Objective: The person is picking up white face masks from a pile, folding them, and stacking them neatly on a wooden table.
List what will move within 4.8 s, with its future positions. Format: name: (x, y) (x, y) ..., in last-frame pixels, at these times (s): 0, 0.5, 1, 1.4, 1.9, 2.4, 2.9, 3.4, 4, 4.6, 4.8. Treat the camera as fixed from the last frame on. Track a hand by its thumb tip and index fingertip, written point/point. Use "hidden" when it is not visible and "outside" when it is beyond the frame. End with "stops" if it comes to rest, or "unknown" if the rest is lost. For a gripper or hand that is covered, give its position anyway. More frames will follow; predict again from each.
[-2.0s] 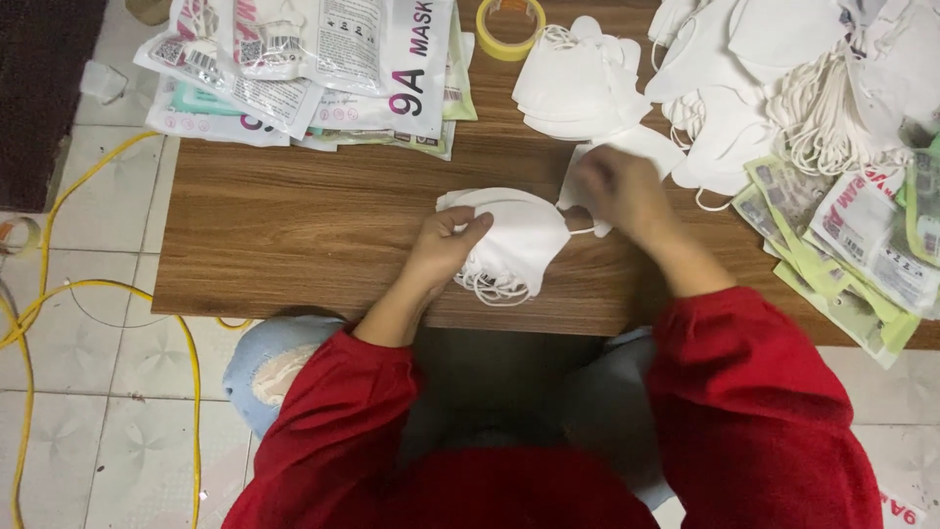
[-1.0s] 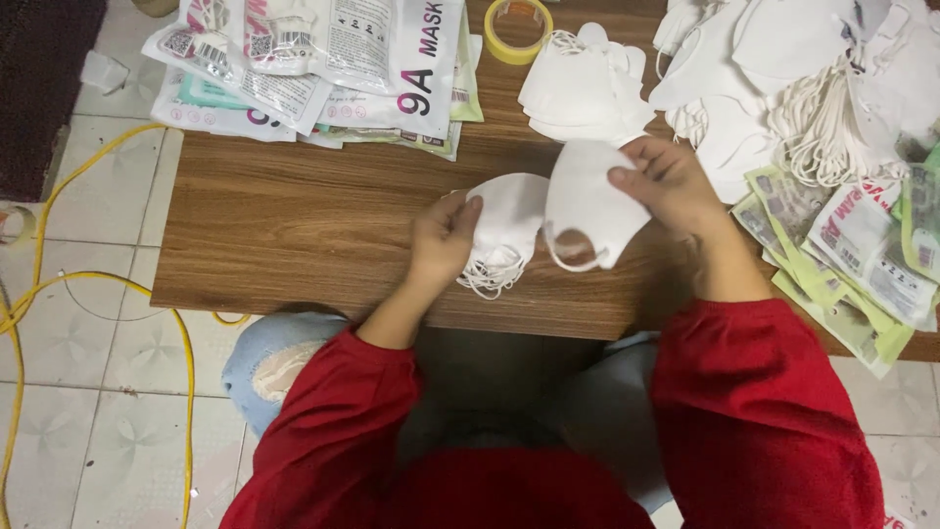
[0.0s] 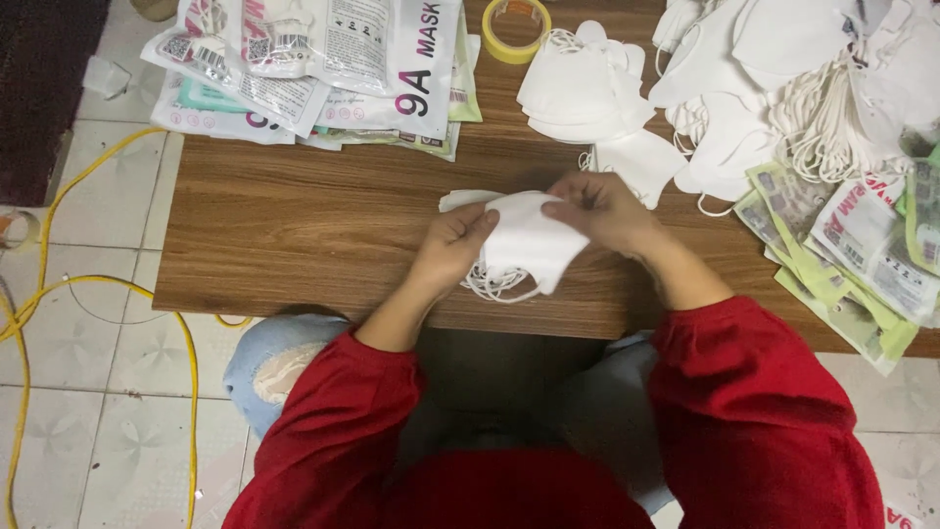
stack of folded white masks: (502, 238) (473, 186) (472, 188) (473, 192) (458, 183) (459, 181) (475, 194) stops
loose bunch of white masks: (583, 85) (583, 85) (583, 85) (583, 85) (581, 74) (670, 40) (627, 200) (617, 192) (619, 168) (791, 100) (886, 60)
white face mask: (532, 235) (475, 177) (473, 179) (474, 184) (457, 175) (458, 173) (476, 186) stops
left hand: (491, 216)/(500, 210) (413, 173)/(426, 165) (412, 174)/(425, 168) (419, 172)/(429, 165) (400, 163)/(412, 156) (404, 167)/(417, 156) (421, 172)/(433, 165) stops
right hand: (547, 212)/(549, 204) (632, 173)/(649, 139) (626, 189)/(646, 151) (626, 175)/(644, 132) (590, 130)/(570, 75) (713, 60)/outside (650, 169)/(656, 125) (623, 184)/(641, 142) (626, 168)/(666, 116) (842, 96)/(872, 79) (917, 75)/(919, 86)

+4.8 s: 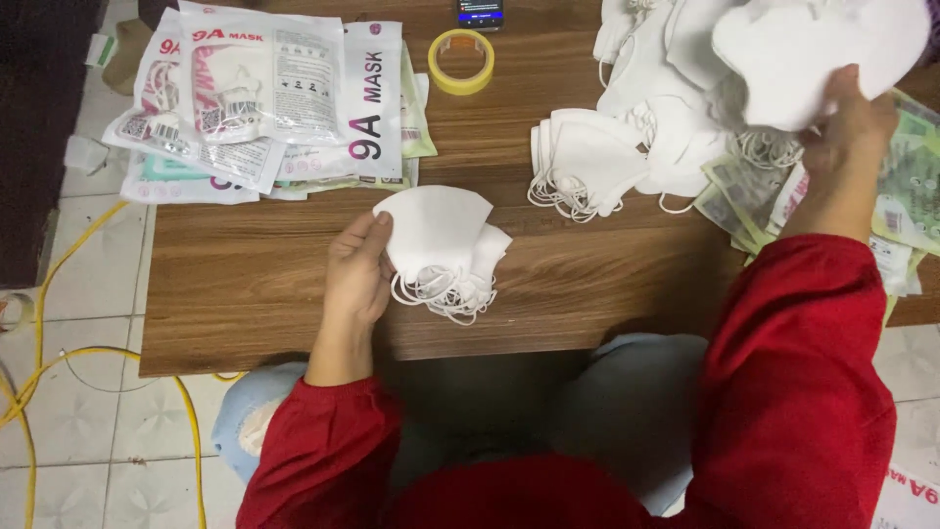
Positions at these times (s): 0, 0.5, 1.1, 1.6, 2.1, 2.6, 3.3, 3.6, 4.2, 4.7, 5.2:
stack of folded white masks: (435, 235) (450, 241) (457, 254) (457, 259) (462, 269) (476, 264) (466, 262) (457, 264) (467, 267) (470, 267) (453, 263)
loose bunch of white masks: (815, 56) (766, 75) stops
white face mask: (435, 228) (450, 233) (459, 247) hidden hidden hidden hidden hidden hidden hidden hidden
white face mask: (599, 153) (599, 153) (581, 163) (498, 259) (482, 267) (482, 261) (467, 257) hidden hidden hidden hidden
white face mask: hidden hidden hidden (571, 158) (571, 158) (571, 158) (564, 148) (505, 216) (468, 266) (463, 267) (481, 253)
left hand: (384, 222)/(394, 215) (399, 223)/(410, 216) (417, 229)/(429, 224) (433, 233)/(443, 227) (440, 241)/(452, 238) (431, 232)/(442, 227) (429, 233)/(440, 230) (432, 234)/(440, 230) (435, 233)/(449, 228) (441, 236)/(454, 234) (430, 232)/(443, 227)
right hand: (851, 64)/(858, 73) (582, 168)/(595, 133) (587, 159)/(598, 136) (500, 236)/(498, 224) (479, 243)/(480, 234) (591, 121)/(601, 103) (605, 121)/(608, 112) (561, 179)/(568, 159) (512, 231)/(516, 214) (504, 236)/(509, 222) (525, 212)/(530, 200)

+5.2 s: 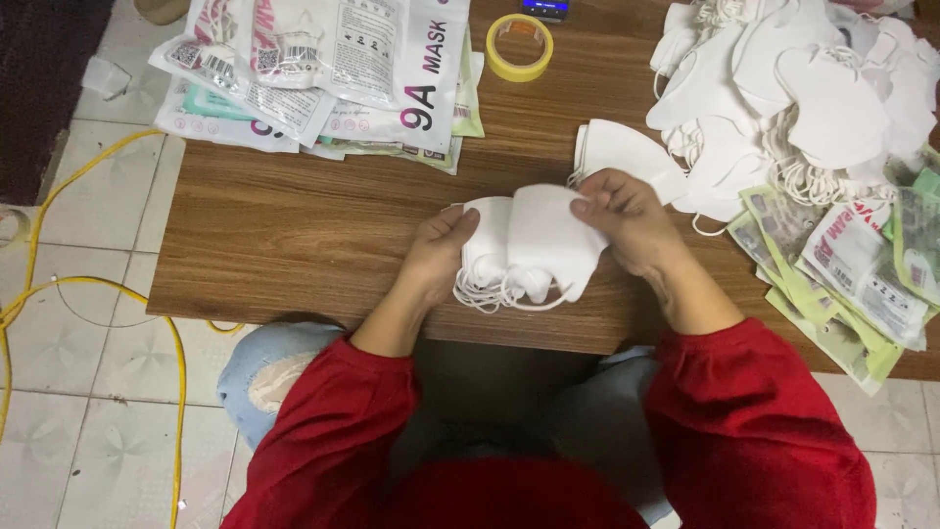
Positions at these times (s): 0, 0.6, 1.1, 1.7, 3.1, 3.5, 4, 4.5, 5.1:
stack of folded white masks: (489, 247) (509, 251) (503, 257) (503, 257) (493, 236) (508, 239) (508, 248) (501, 253) (486, 225)
white face mask: (555, 238) (520, 248) (514, 257) (511, 259) hidden hidden hidden hidden hidden
white face mask: (632, 159) (632, 159) (632, 159) (622, 143) (574, 187) (515, 232) (516, 243) (507, 250) hidden
white face mask: hidden hidden hidden hidden hidden (620, 162) (620, 162) (616, 162) (544, 196)
left hand: (472, 213)/(483, 210) (483, 227)/(485, 213) (474, 232)/(488, 218) (473, 235)/(489, 223) (463, 203)/(473, 203) (466, 200)/(483, 205) (476, 210)/(484, 218) (478, 223)/(478, 218) (451, 198)/(466, 195)
right hand: (572, 206)/(579, 195) (545, 217)/(548, 208) (614, 179)/(651, 132) (659, 136)/(669, 130) (613, 177)/(607, 166) (551, 215)/(546, 205) (615, 168)/(619, 154) (632, 175)/(656, 132) (595, 177)/(595, 174)

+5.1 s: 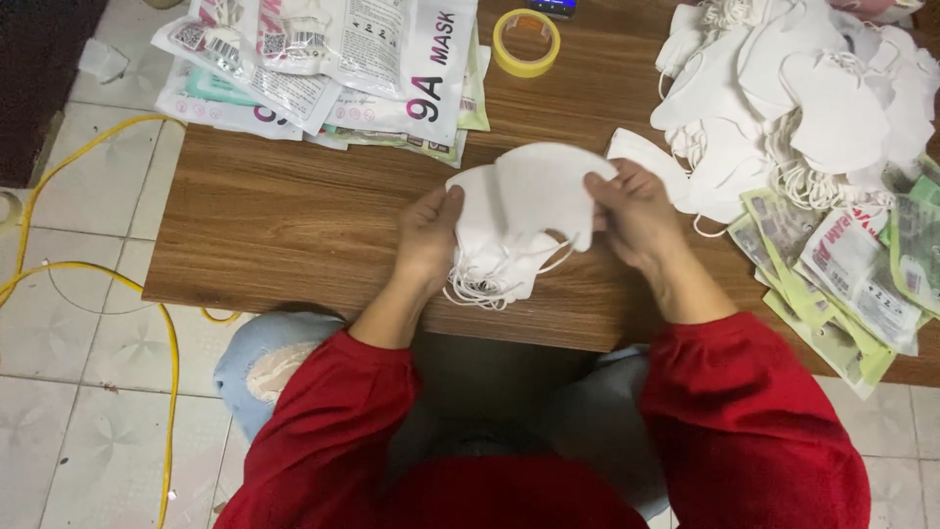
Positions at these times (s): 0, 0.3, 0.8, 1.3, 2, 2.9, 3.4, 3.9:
stack of folded white masks: (485, 220) (507, 221) (500, 210) (511, 231) (494, 227) (471, 188) (453, 179) (497, 213)
pile of white masks with ear loops: (496, 273) (496, 273) (496, 273) (496, 273) (496, 273) (496, 273) (517, 234) (634, 161)
white face mask: (546, 191) (513, 209) (502, 201) (516, 225) hidden hidden hidden hidden
white face mask: (646, 162) (646, 162) (646, 162) (632, 171) (545, 225) (476, 182) (456, 175) (499, 212)
left hand: (451, 192)/(466, 189) (455, 192)/(472, 188) (444, 186)/(456, 174) (466, 203)/(478, 198) (469, 199)/(482, 193) (416, 167)/(420, 148) (393, 164)/(400, 147) (448, 189)/(455, 174)
right hand: (594, 175)/(594, 172) (556, 191)/(558, 191) (609, 163)/(614, 153) (634, 185)/(664, 152) (555, 209)/(566, 199) (533, 203)/(547, 182) (522, 239)/(546, 181) (644, 179)/(680, 143)

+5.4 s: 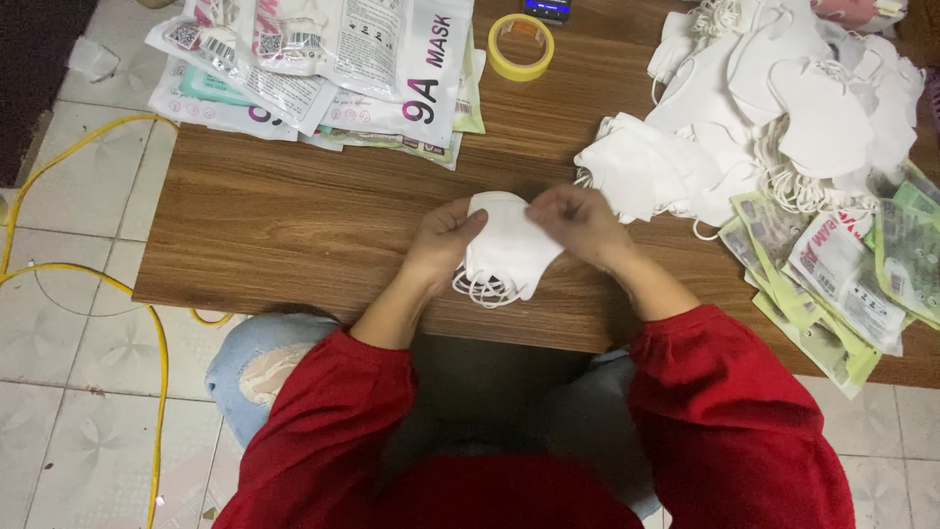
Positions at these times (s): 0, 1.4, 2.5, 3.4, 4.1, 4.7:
stack of folded white masks: (508, 244) (513, 257) (507, 248) (502, 237) (470, 216) (483, 218)
white face mask: (634, 165) (535, 259) (518, 244) (510, 234) hidden hidden
white face mask: hidden (639, 165) (631, 165) (613, 176) (529, 213) (493, 213)
white face mask: hidden hidden hidden (625, 203) (561, 263) (561, 263)
left hand: (483, 214)/(488, 205) (498, 221)/(495, 219) (479, 211)/(483, 211) (473, 205)/(477, 206) (446, 189)/(450, 179) (455, 190)/(456, 186)
right hand: (535, 216)/(533, 215) (531, 237)/(535, 226) (643, 176)/(680, 147) (660, 145)/(663, 137) (561, 190)/(565, 182) (532, 204)/(540, 188)

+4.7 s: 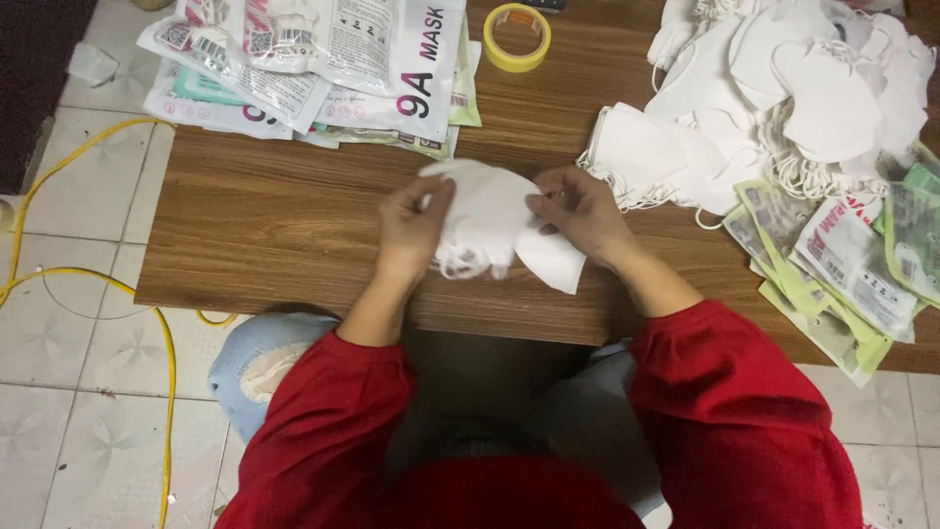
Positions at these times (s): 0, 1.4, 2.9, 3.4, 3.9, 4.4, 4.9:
stack of folded white masks: (479, 215) (483, 213) (505, 246) (509, 242) (508, 242) (498, 237) (500, 241)
white face mask: hidden (626, 158) (517, 245) (520, 239) (517, 239) (504, 234) hidden
white face mask: hidden hidden (630, 157) (630, 157) (623, 158) (589, 178) (511, 237)
left hand: (450, 187)/(452, 183) (450, 187)/(450, 179) (484, 212)/(483, 209) (476, 207)/(479, 207) (474, 208)/(478, 207) stops
right hand: (529, 199)/(538, 183) (624, 180)/(647, 142) (521, 222)/(523, 222) (624, 179)/(655, 134) (624, 182)/(653, 138) (607, 166)/(611, 159) (520, 218)/(522, 212)

